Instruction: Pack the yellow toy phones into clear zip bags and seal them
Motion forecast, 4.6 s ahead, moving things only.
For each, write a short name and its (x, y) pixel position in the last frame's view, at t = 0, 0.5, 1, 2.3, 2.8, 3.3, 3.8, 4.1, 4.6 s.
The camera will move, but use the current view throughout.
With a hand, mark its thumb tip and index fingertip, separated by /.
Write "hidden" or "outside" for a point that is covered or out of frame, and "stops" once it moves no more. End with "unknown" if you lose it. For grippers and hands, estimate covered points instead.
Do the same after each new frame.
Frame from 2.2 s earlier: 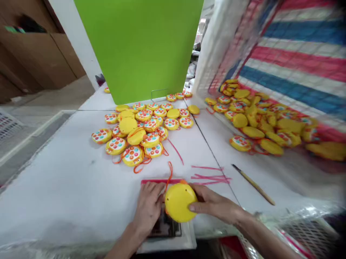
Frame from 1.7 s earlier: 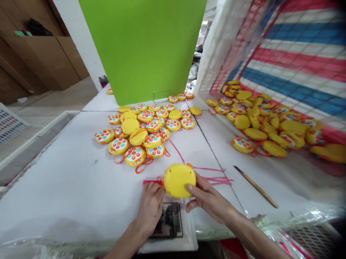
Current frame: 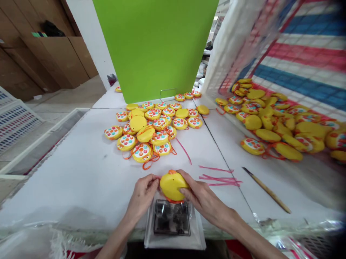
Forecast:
yellow toy phone: (174, 186) (177, 209) (177, 212) (176, 202) (173, 207) (18, 119) hidden hidden hidden
yellow toy phone: (159, 138) (159, 138) (159, 138) (159, 138) (159, 138) (159, 138) (173, 144) (188, 170) (190, 190)
clear zip bag: (173, 212) (174, 209) (175, 212) (175, 208) (174, 209) (15, 119) hidden hidden hidden
left hand: (160, 178)/(163, 181) (164, 178)/(167, 181) (163, 182)/(169, 186) (158, 181)/(156, 182) (156, 185)/(152, 187) (126, 188)/(127, 179) (172, 194)/(177, 186) (173, 194)/(178, 195) (170, 192)/(171, 177)
right hand: (182, 188)/(176, 171) (175, 186)/(180, 191) (165, 180)/(164, 182) (190, 180)/(191, 181) (191, 183)/(183, 188) (171, 147)/(161, 137) (178, 146)/(177, 138) (192, 175)/(189, 159) (193, 197)/(187, 182)

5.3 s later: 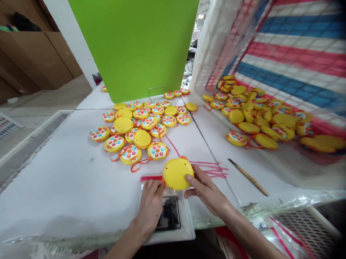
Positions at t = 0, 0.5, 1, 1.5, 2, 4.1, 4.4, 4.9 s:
yellow toy phone: (178, 173) (169, 180) (169, 215) (167, 212) (168, 208) hidden hidden hidden
yellow toy phone: (157, 150) (157, 150) (157, 150) (157, 150) (157, 150) (155, 151) (156, 153) (173, 180)
left hand: (163, 189)/(168, 190) (141, 184)/(142, 184) (154, 175)/(155, 181) (154, 183)/(160, 179) (150, 184)/(153, 188) unknown
right hand: (186, 175)/(183, 171) (176, 178)/(173, 174) (169, 191)/(171, 199) (157, 181)/(156, 183) (195, 166)/(193, 169) (165, 159)/(153, 146) (164, 159)/(156, 145) (176, 190)/(172, 176)

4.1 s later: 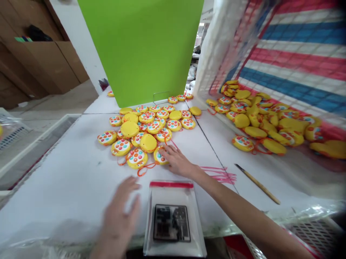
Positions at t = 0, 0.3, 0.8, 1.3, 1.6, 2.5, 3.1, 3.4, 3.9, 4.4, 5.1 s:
yellow toy phone: (162, 155) (164, 157) (182, 186) (180, 193) (188, 169) (196, 165) (188, 198) (176, 178) (180, 183) (183, 225) (180, 220)
right hand: (171, 163)/(159, 150) (170, 164)/(162, 149) (184, 196)/(179, 181) (179, 200)/(177, 192) (195, 168)/(193, 165) (206, 167)/(201, 161) (197, 196)/(186, 185) (183, 181)/(181, 174) (186, 182)/(181, 172) (181, 198)/(181, 205) (165, 188)/(163, 189)

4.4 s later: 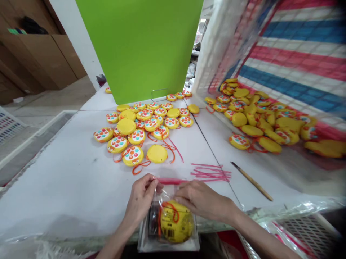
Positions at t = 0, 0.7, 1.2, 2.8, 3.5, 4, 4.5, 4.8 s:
yellow toy phone: (176, 222) (174, 217) (174, 214) (176, 211) (175, 211) (169, 214) outside hidden
clear zip bag: (169, 217) (168, 215) (168, 214) (170, 215) (169, 215) (167, 217) (5, 134) hidden
left hand: (158, 179)/(159, 185) (159, 187)/(166, 186) (159, 186)/(163, 186) (157, 185)/(157, 186) (155, 185)/(154, 188) (147, 196)/(142, 199) (154, 202)/(158, 190) (165, 193)/(170, 184)
right hand: (176, 195)/(176, 202) (160, 185)/(158, 186) (179, 178)/(176, 181) (231, 175)/(225, 167) (187, 182)/(186, 182) (188, 183)/(180, 190) (157, 163)/(152, 145) (162, 165)/(159, 157)

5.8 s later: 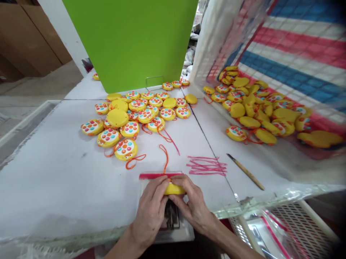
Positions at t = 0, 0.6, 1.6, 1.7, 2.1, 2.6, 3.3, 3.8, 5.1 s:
yellow toy phone: (174, 189) (179, 180) (168, 183) (168, 185) (166, 188) (168, 221) (167, 218) (167, 216) (167, 211)
left hand: (163, 192)/(170, 181) (163, 189)/(167, 187) (166, 193)/(166, 198) (159, 194)/(161, 199) (148, 180)/(151, 186) (154, 182)/(158, 181) (153, 184)/(158, 186) (152, 183)/(155, 184) (149, 183)/(150, 187)
right hand: (172, 194)/(170, 186) (185, 177)/(185, 172) (175, 184)/(171, 173) (176, 184)/(171, 172) (176, 182)/(169, 172) (161, 182)/(159, 185) (177, 169)/(173, 171) (157, 174)/(154, 170) (175, 179)/(175, 179)

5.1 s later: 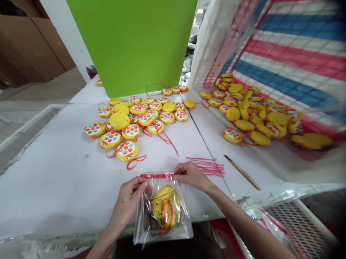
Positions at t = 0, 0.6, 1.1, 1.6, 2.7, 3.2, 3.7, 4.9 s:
yellow toy phone: (167, 207) (170, 206) (162, 207) outside hidden hidden hidden hidden
yellow toy phone: (126, 150) (126, 150) (126, 150) (123, 153) (174, 176) (173, 182) (172, 181) (170, 176)
clear zip bag: (162, 208) (165, 207) (161, 208) outside hidden hidden hidden hidden
left hand: (149, 181)/(150, 186) (146, 185)/(148, 190) (138, 191)/(137, 195) (142, 201)/(148, 194) (164, 188)/(166, 176) (167, 185)/(166, 170) (161, 182)/(161, 171) (167, 177)/(163, 166)
right hand: (174, 178)/(174, 178) (183, 178)/(181, 181) (181, 170)/(174, 174) (126, 163)/(120, 146) (178, 185)/(179, 168) (180, 179)/(176, 169) (178, 179)/(175, 172) (236, 165)/(238, 164)

